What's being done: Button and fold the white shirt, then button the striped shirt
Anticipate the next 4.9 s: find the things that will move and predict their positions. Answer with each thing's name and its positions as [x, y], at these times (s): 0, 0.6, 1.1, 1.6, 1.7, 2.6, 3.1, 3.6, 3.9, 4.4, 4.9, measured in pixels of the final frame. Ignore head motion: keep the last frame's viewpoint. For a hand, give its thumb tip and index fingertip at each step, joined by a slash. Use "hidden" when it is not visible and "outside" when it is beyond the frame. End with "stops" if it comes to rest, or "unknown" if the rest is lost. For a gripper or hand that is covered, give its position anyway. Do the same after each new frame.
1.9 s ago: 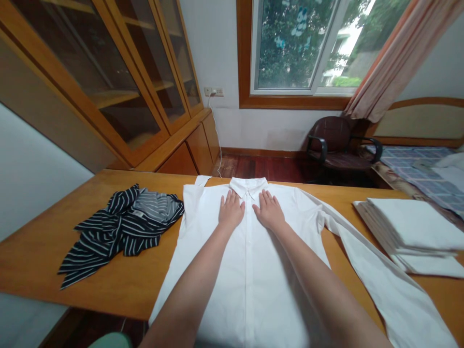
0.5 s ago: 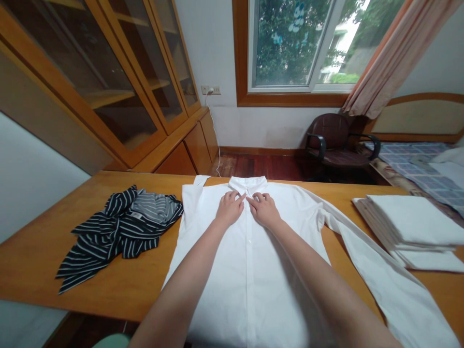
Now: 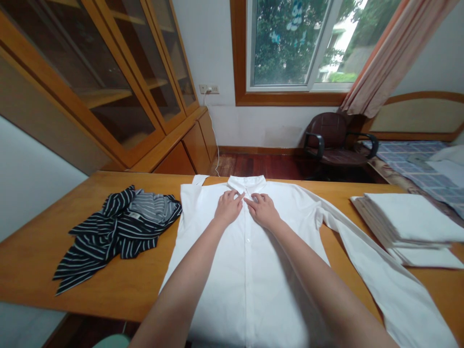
left hand: [240, 202]/[245, 194] [244, 205]/[248, 194] [241, 203]/[245, 197] [243, 205]/[249, 197] [244, 205]/[249, 198] [246, 207]/[249, 197] [243, 206]/[245, 196] [212, 216]/[211, 204] [230, 220]/[231, 208] [227, 223]/[224, 207] [237, 216]/[234, 202]
right hand: [249, 207]/[245, 199] [251, 211]/[249, 200] [253, 212]/[248, 204] [253, 217]/[249, 205] [255, 216]/[253, 203] [252, 212]/[255, 200] [271, 205]/[276, 194] [272, 205]/[277, 193] [258, 213]/[260, 201] [269, 217]/[273, 203] [257, 216]/[258, 202]

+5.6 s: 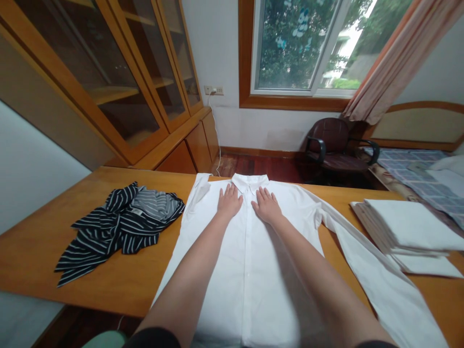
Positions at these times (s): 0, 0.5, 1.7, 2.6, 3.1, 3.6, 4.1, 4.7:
white button-up shirt: [248, 249] [248, 248] [249, 249] [248, 248] [249, 249] [249, 250] [247, 265] [251, 259]
left hand: [241, 196]/[237, 186] [229, 195]/[224, 185] [226, 198]/[220, 188] [246, 196]/[245, 185] [244, 193]/[240, 183] unknown
right hand: [253, 202]/[258, 191] [275, 198]/[281, 188] [262, 204]/[266, 193] [252, 200]/[254, 189] [254, 192]/[258, 182] [256, 197]/[262, 185] [259, 212]/[263, 198] [267, 202]/[271, 191]

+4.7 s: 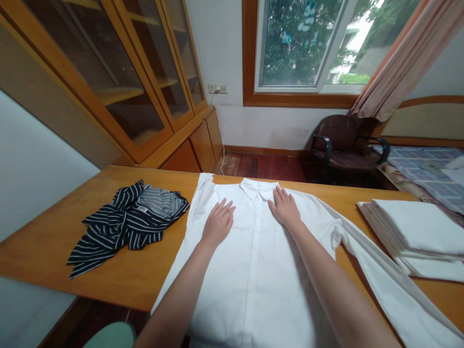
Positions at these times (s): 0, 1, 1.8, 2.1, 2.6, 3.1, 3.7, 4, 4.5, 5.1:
white button-up shirt: [254, 257] [249, 274] [247, 270] [247, 270] [249, 270] [249, 266] [249, 252] [251, 250] [248, 248] [250, 246]
left hand: [231, 215]/[236, 206] [217, 242]/[214, 226] [245, 208]/[241, 194] [244, 209]/[238, 195] [245, 211]/[239, 196] [245, 207]/[239, 193] [240, 204]/[241, 194] [241, 215]/[241, 202] [240, 208]/[240, 194] [245, 216]/[246, 203]
right hand: [270, 201]/[274, 190] [262, 234]/[263, 218] [258, 210]/[259, 197] [266, 205]/[269, 192] [256, 228]/[250, 215] [271, 222]/[269, 208] [269, 208]/[270, 195] [272, 203]/[273, 192] [260, 218]/[260, 204] [265, 208]/[266, 195]

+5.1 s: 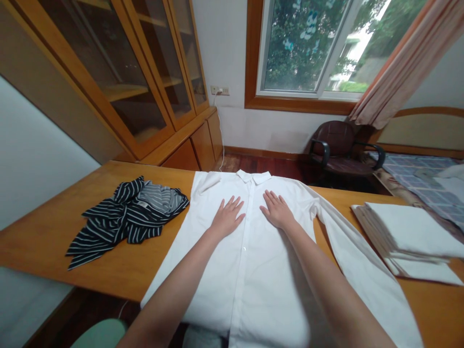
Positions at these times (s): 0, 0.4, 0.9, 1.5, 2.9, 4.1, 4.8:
right hand: [262, 207]/[264, 195] [287, 201]/[284, 195] unknown

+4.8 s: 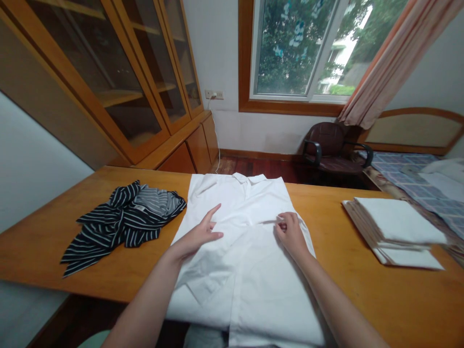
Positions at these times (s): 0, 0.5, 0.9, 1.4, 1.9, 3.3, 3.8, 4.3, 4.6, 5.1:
white button-up shirt: [243, 246] [243, 247] [243, 247] [243, 247] [247, 247] [251, 248] stops
left hand: [223, 235]/[219, 208] [203, 229]/[206, 212] [203, 243]/[208, 215] [206, 254]/[212, 229] [209, 259]/[214, 230] [218, 257]/[222, 226] [213, 265]/[222, 233] [211, 266]/[223, 234] [213, 258]/[223, 235] [222, 222]/[225, 213]
right hand: [278, 224]/[277, 217] [281, 223]/[276, 212] [289, 223]/[284, 209] [301, 221]/[296, 216] [308, 219]/[305, 214] [256, 225]/[255, 213] [279, 210]/[280, 199] [286, 207]/[283, 202] [279, 220]/[278, 209] [274, 220]/[272, 210]

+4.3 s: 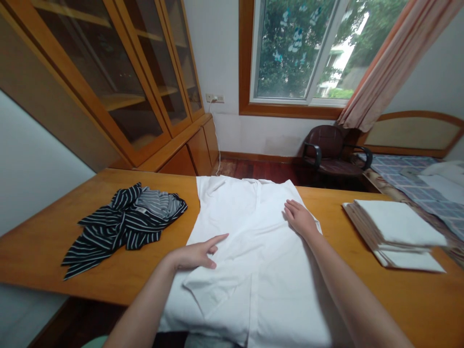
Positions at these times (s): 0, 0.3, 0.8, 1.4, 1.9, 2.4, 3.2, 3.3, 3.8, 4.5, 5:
left hand: [212, 269]/[225, 237] [215, 260]/[224, 237] [223, 224]/[226, 215] [222, 216]/[226, 207] [212, 254]/[211, 232] [207, 259]/[208, 239] [197, 272]/[205, 240] [200, 267]/[206, 237] [244, 257]/[247, 236] [240, 261]/[241, 237] [237, 263]/[240, 241]
right hand: [286, 210]/[283, 205] [280, 222]/[279, 211] [275, 222]/[273, 212] [276, 225]/[274, 223] [277, 238]/[273, 234] [281, 235]/[277, 234] [293, 222]/[291, 214] [293, 220]/[290, 213] [254, 228]/[251, 214] [279, 202]/[283, 193] [287, 199]/[291, 192]

